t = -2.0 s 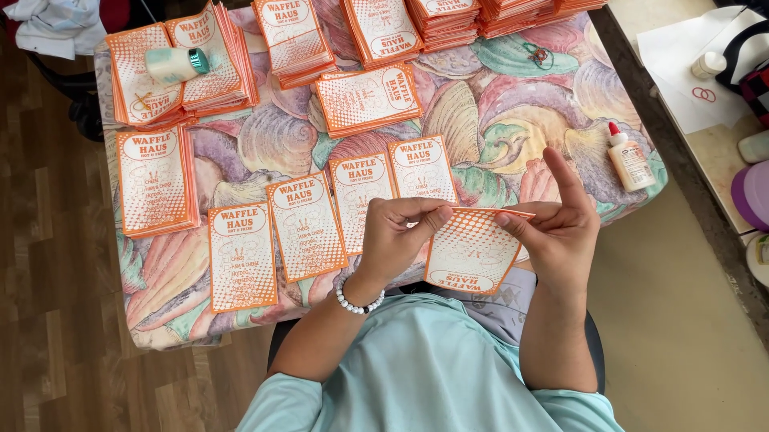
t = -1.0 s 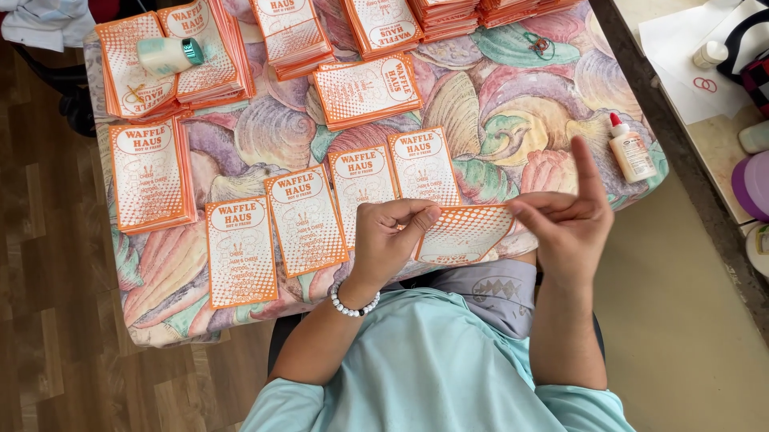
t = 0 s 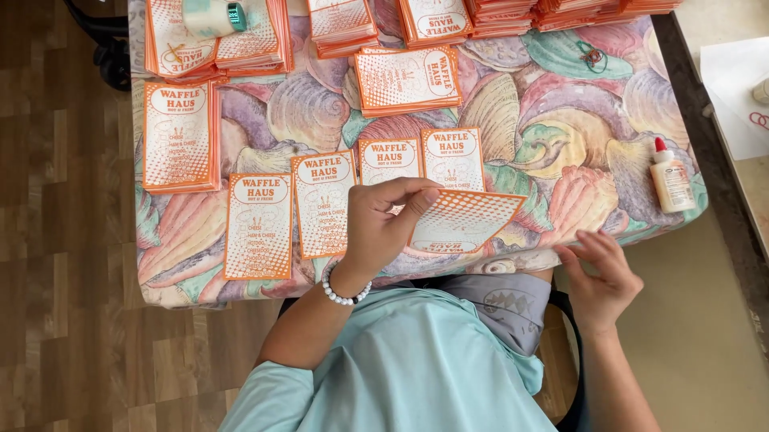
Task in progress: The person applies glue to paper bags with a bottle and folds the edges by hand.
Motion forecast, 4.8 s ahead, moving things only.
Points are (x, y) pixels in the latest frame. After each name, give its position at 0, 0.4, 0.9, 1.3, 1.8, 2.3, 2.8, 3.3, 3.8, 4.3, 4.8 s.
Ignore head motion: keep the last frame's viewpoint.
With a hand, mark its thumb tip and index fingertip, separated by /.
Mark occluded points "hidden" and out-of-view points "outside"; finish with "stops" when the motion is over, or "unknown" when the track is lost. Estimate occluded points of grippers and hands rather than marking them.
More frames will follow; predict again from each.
orange and white Waffle Haus paper bag: (461, 221) (465, 225) (467, 204) (485, 216) (509, 230) (507, 245) (506, 247) (498, 242) (499, 250) (498, 237) (483, 245)
left hand: (435, 190)/(440, 191) (450, 209)/(458, 206) (401, 168)/(410, 162) (427, 181)/(431, 149) (456, 197)/(458, 196) (450, 209)/(452, 207) (445, 212)/(445, 212) (433, 206)/(437, 200) (431, 212)/(430, 211) (450, 212)/(447, 213) (433, 202)/(431, 204)
right hand: (555, 249)/(576, 237) (478, 215)/(495, 207) (557, 237)/(534, 189) (538, 227)/(582, 182) (562, 216)/(616, 183) (579, 224)/(651, 191) (577, 223)/(654, 185) (587, 232)/(675, 189) (587, 231)/(667, 186) (549, 233)/(568, 193) (586, 212)/(564, 217)

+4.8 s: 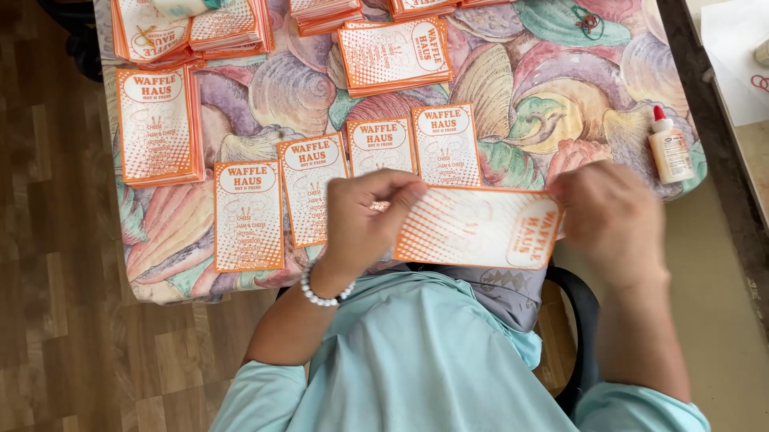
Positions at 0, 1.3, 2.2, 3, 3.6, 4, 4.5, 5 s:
orange and white Waffle Haus paper bag: (478, 227) (453, 200) (548, 145) (577, 128) stops
orange and white Waffle Haus paper bag: (447, 151) (447, 151) (447, 151) (447, 151) (484, 160) (508, 156) (480, 133) (465, 141)
white glue bottle with red tip: (669, 151) (669, 151) (669, 151) (669, 151) (669, 151) (687, 161) (532, 167) (494, 159)
left hand: (424, 185)/(422, 188) (378, 168)/(379, 174) (463, 157)/(473, 155) (462, 198)/(459, 203) (498, 210)/(497, 215) (478, 193)/(476, 194) (450, 188)/(445, 194) (445, 207)/(442, 212)
right hand: (582, 188)/(560, 194) (571, 146)/(617, 105) (539, 192)/(542, 192) (567, 176)/(572, 173) (651, 149)/(705, 138) (676, 166)/(684, 162) (529, 174)/(536, 164) (492, 175)/(507, 160)

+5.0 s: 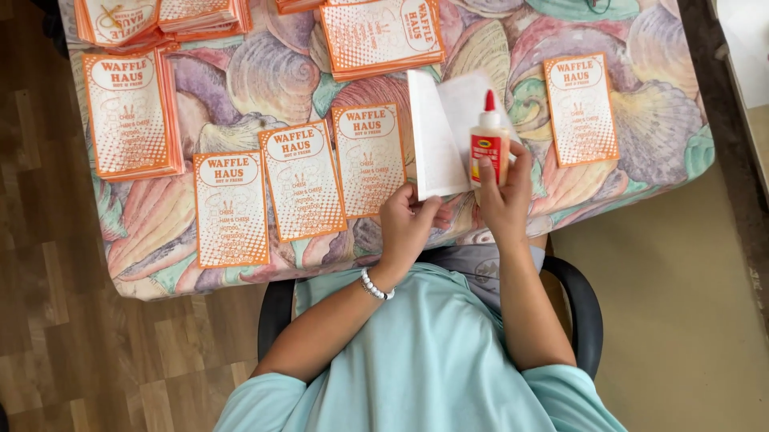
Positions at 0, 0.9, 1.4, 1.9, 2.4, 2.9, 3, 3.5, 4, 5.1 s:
orange and white Waffle Haus paper bag: (453, 132) (462, 143) (455, 142) (452, 140) (452, 139) (452, 139) (452, 139) (448, 141) (448, 140) (440, 141)
white glue bottle with red tip: (489, 146) (541, 191) (470, 190) (467, 192) (487, 186) (514, 179) (522, 176) (554, 167) (586, 161) (460, 179)
left hand: (437, 197)/(435, 203) (417, 220)/(423, 202) (409, 226)/(422, 209) (407, 227)/(420, 214) (407, 228)/(419, 215) (404, 231)/(418, 213) (404, 231)/(418, 214) (400, 229)/(414, 210) (402, 226)/(413, 210) (401, 225)/(399, 228)
right hand: (488, 163)/(505, 146) (549, 186)/(575, 173) (470, 191)/(495, 173) (470, 191)/(493, 173) (490, 185)/(514, 173) (521, 173)/(545, 167) (530, 171)/(553, 166) (569, 160)/(588, 161) (601, 152)/(622, 156) (470, 176)/(488, 162)

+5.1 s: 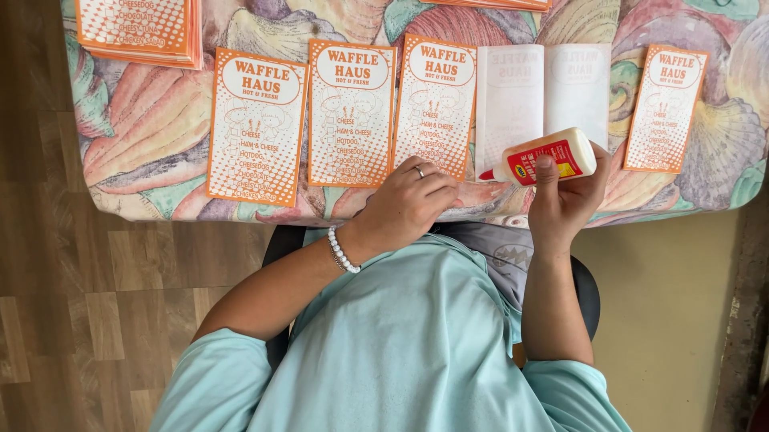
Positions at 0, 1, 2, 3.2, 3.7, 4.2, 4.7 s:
orange and white Waffle Haus paper bag: (543, 110) (543, 106) (533, 108) (537, 110) (543, 112) (535, 131) (619, 239)
white glue bottle with red tip: (544, 160) (543, 134) (538, 79) (631, 17) (751, 198) (722, 176) (728, 183)
left hand: (460, 195)/(453, 198) (465, 205)/(464, 206) (463, 206)/(464, 206) (477, 221)/(464, 217) (573, 68)/(562, 43) (528, 84)/(570, 50) (542, 197)/(631, 185)
right hand: (548, 157)/(571, 146) (546, 134)/(573, 119) (544, 71)/(570, 70) (652, 8)/(657, 16) (761, 205)/(768, 216) (722, 183)/(736, 191) (741, 251)/(738, 235)

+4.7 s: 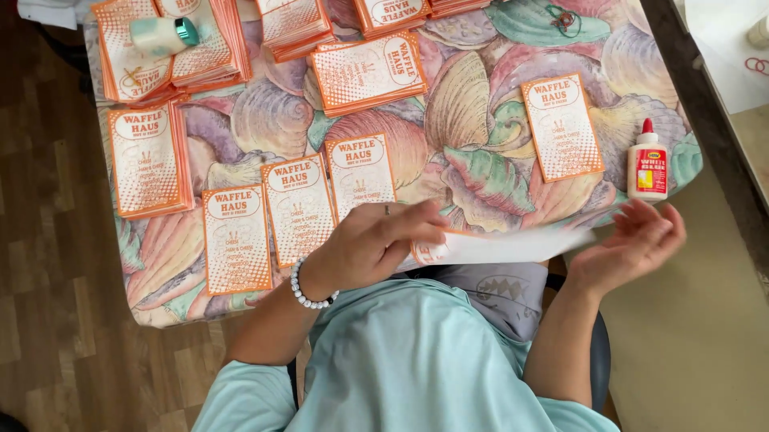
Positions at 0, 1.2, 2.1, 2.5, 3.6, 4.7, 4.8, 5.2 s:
orange and white Waffle Haus paper bag: (493, 246) (464, 222) (445, 243) (421, 233) (391, 173) (435, 213) (436, 214) (440, 217)
left hand: (415, 231)/(431, 207) (435, 218)/(428, 213) (407, 205)/(409, 204) (384, 209)/(384, 209) (334, 186)/(340, 186) (363, 211)/(350, 192) (362, 215)/(348, 192) (368, 222)/(362, 211)
right hand: (668, 224)/(665, 210) (498, 218)/(573, 170) (488, 215)/(562, 158) (424, 223)/(503, 130) (501, 197)/(481, 150) (490, 208)/(531, 149) (495, 194)/(537, 147) (501, 194)/(545, 152)

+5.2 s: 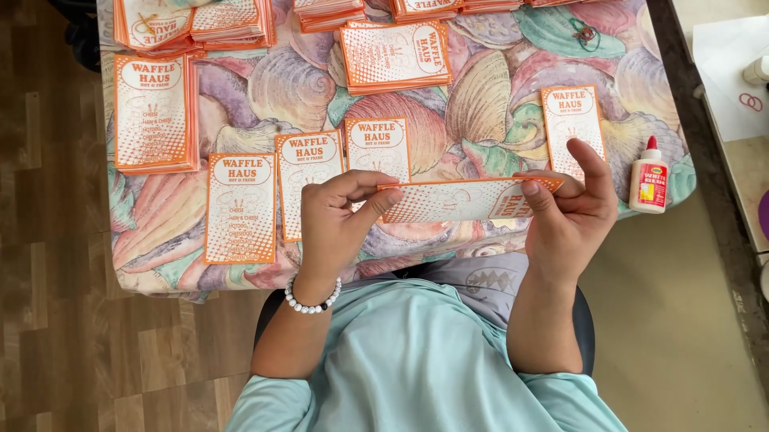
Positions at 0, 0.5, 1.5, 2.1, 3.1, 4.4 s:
orange and white Waffle Haus paper bag: (465, 200) (476, 209) (466, 206) (445, 212) (441, 213) (397, 188)
left hand: (399, 193)/(395, 181) (402, 195)/(401, 194) (393, 187)/(395, 191) (408, 186)/(414, 194) (365, 180)/(368, 184) (310, 153)/(315, 160)
right hand: (528, 184)/(577, 146) (543, 180)/(601, 146) (532, 179)/(587, 147) (438, 207)/(449, 167) (478, 184)/(541, 123) (587, 153)/(585, 151)

